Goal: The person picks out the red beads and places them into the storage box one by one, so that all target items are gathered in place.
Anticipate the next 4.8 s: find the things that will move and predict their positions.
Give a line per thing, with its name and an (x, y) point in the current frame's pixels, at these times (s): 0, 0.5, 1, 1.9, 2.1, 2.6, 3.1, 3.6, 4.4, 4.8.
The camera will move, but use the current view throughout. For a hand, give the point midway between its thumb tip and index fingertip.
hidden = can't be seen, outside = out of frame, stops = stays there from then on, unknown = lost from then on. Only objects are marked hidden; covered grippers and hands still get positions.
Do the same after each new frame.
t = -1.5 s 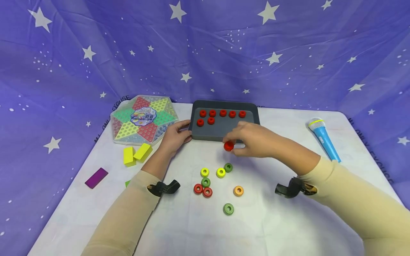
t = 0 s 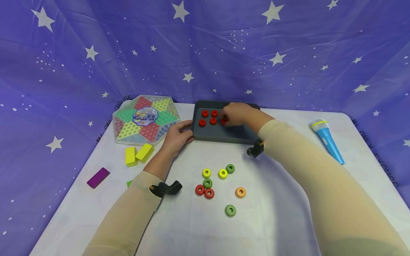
red bead: (209, 193) (209, 193) (209, 193) (222, 177) (229, 160) (239, 128) (237, 118) (235, 122) stops
right hand: (225, 123) (212, 137) (212, 198) (222, 182) (229, 165) (239, 133) (238, 120) (235, 124) (215, 156) (204, 194)

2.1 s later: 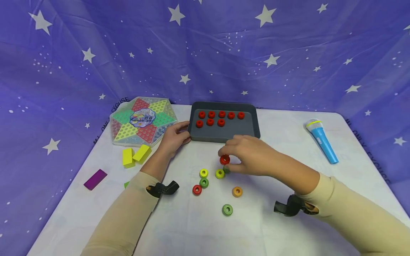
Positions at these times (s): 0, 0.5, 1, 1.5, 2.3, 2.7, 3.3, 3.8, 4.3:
red bead: (225, 159) (235, 128) (233, 118) (231, 122) stops
red bead: (197, 190) (197, 190) (197, 190) (197, 190) (197, 190) (197, 190) (196, 192) (205, 164) (235, 126)
right hand: (225, 165) (235, 133) (234, 120) (232, 125) (211, 156) (200, 193) (196, 196) (205, 169) (235, 128)

